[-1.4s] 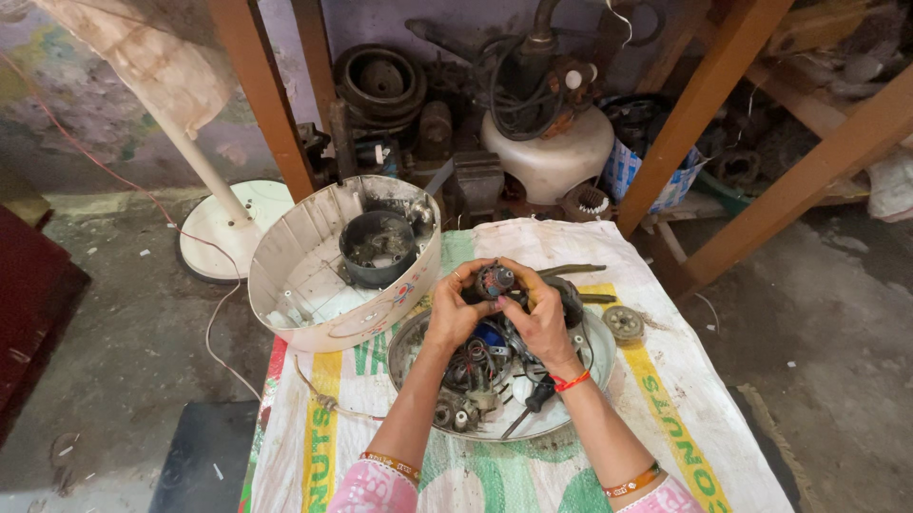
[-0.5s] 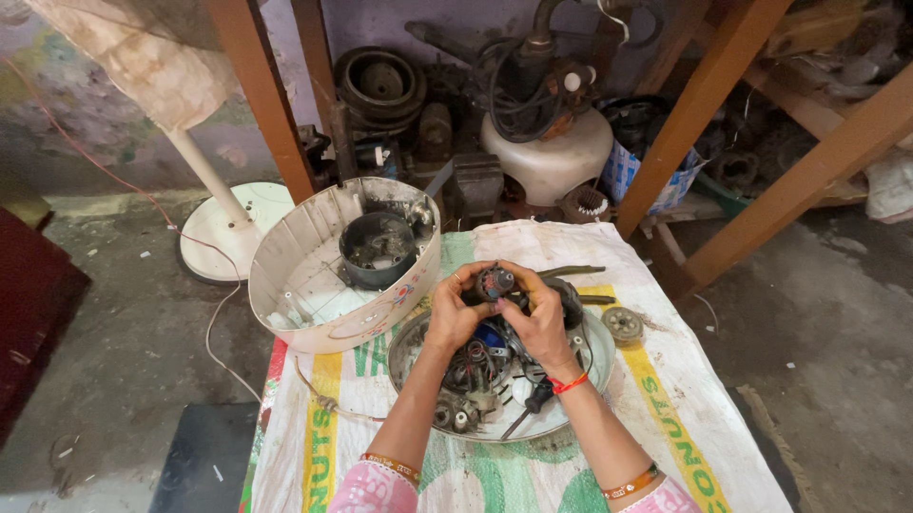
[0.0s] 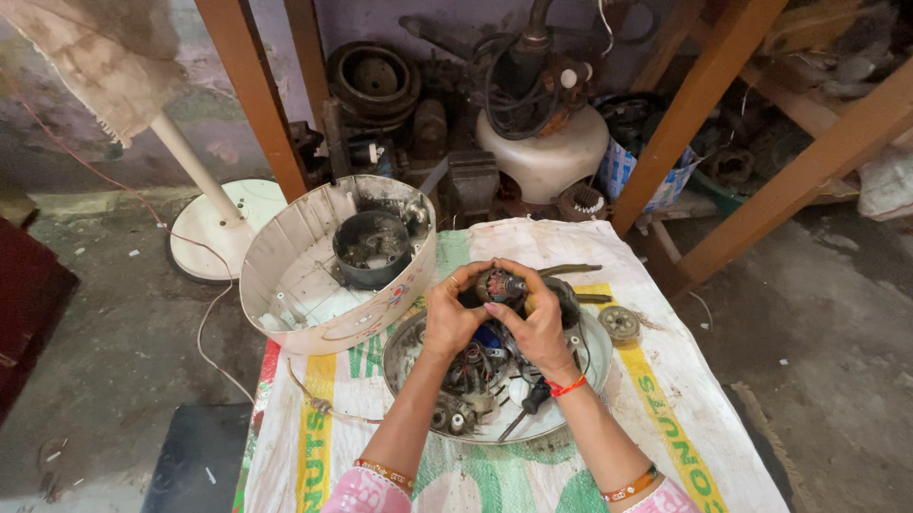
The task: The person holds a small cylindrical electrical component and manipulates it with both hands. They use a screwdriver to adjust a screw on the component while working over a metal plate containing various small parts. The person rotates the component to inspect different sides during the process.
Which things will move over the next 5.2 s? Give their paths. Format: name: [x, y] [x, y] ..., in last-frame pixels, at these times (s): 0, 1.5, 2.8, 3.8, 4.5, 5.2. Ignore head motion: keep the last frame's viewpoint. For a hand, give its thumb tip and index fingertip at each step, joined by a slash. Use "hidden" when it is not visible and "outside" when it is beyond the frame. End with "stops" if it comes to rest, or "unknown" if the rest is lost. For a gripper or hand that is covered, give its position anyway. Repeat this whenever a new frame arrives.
right hand: [488, 306]/[499, 264] [500, 302]/[500, 261] stops

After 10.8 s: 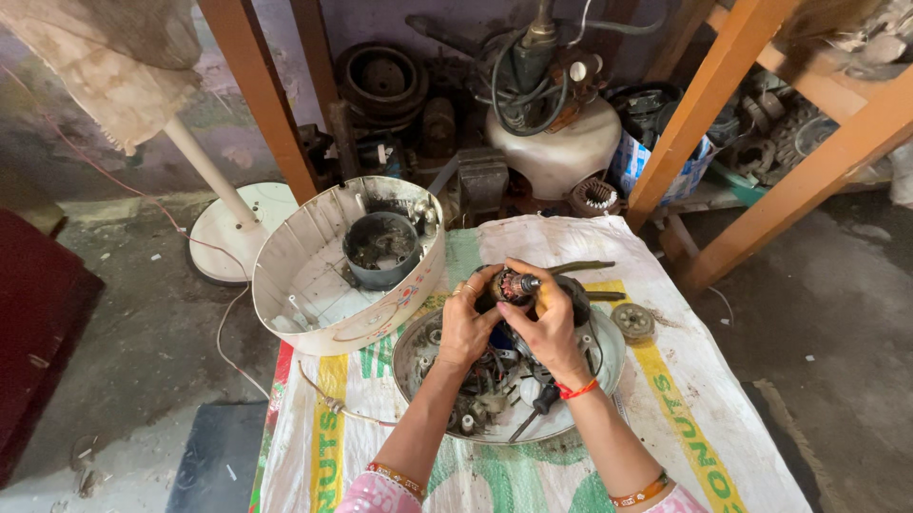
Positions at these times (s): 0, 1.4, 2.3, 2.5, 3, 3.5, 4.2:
right hand: [500, 306]/[510, 265] [509, 301]/[534, 250] [510, 298]/[517, 267] stops

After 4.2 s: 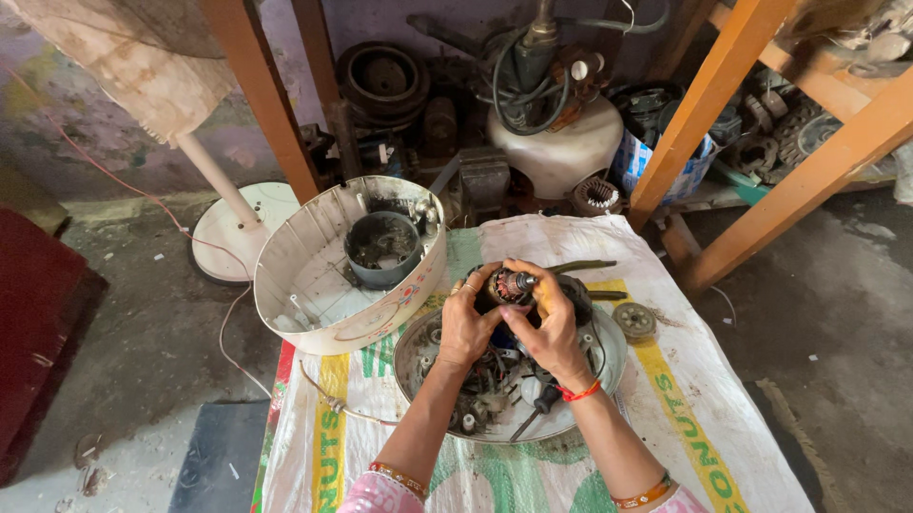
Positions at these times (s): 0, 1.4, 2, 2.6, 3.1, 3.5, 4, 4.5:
right hand: [503, 309]/[514, 264] [510, 297]/[531, 253] [509, 300]/[532, 258] [506, 300]/[527, 265] stops

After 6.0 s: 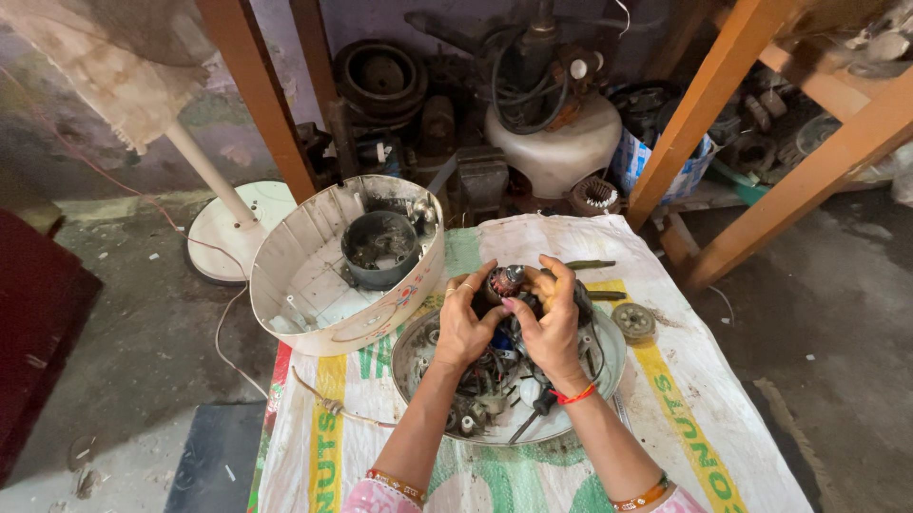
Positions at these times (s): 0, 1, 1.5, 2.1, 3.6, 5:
small motor armature with black fan: [505, 282] [501, 283] [504, 283] [505, 284] [503, 284] [514, 264]
left hand: [508, 312]/[491, 262] [510, 309]/[487, 268] [506, 311]/[487, 268] [504, 313]/[489, 268] [512, 314]/[489, 267] [466, 266]/[475, 263]
right hand: [508, 299]/[541, 258] [510, 300]/[537, 260] [504, 298]/[531, 264] [502, 297]/[529, 270] [506, 295]/[522, 277] [530, 281]/[544, 262]

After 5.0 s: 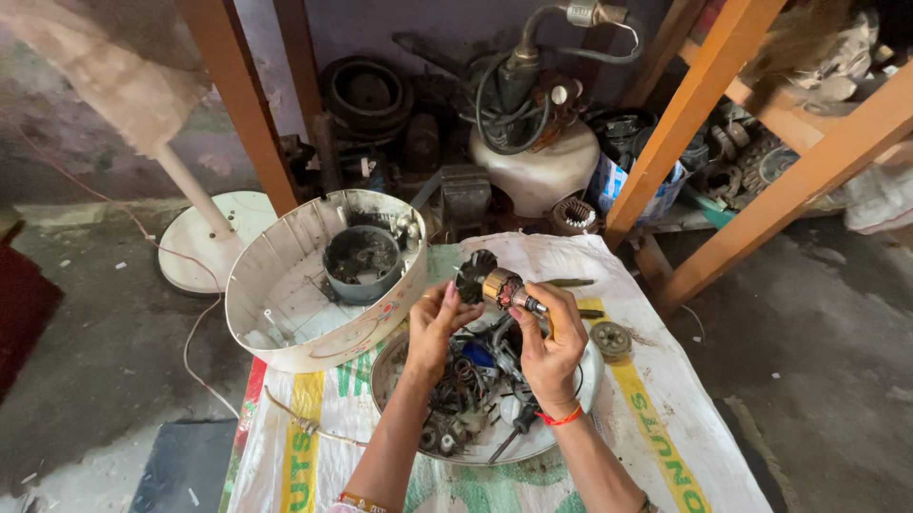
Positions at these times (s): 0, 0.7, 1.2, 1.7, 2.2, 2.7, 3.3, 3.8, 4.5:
small motor armature with black fan: [501, 286] [482, 302] [483, 306] [482, 307] [483, 309] [486, 310] [484, 314] stops
left hand: [453, 287]/[462, 284] [463, 295]/[467, 284] [465, 296]/[469, 278] [465, 295]/[462, 273] [468, 301]/[461, 271] [469, 303]/[461, 272] [474, 306]/[463, 273] stops
right hand: [517, 305]/[531, 287] [472, 336]/[500, 315] [467, 342]/[494, 320] [467, 343]/[496, 321] [473, 337]/[499, 325] [473, 337]/[500, 326] [479, 337]/[491, 322] [481, 338]/[486, 325] [474, 342]/[494, 323]

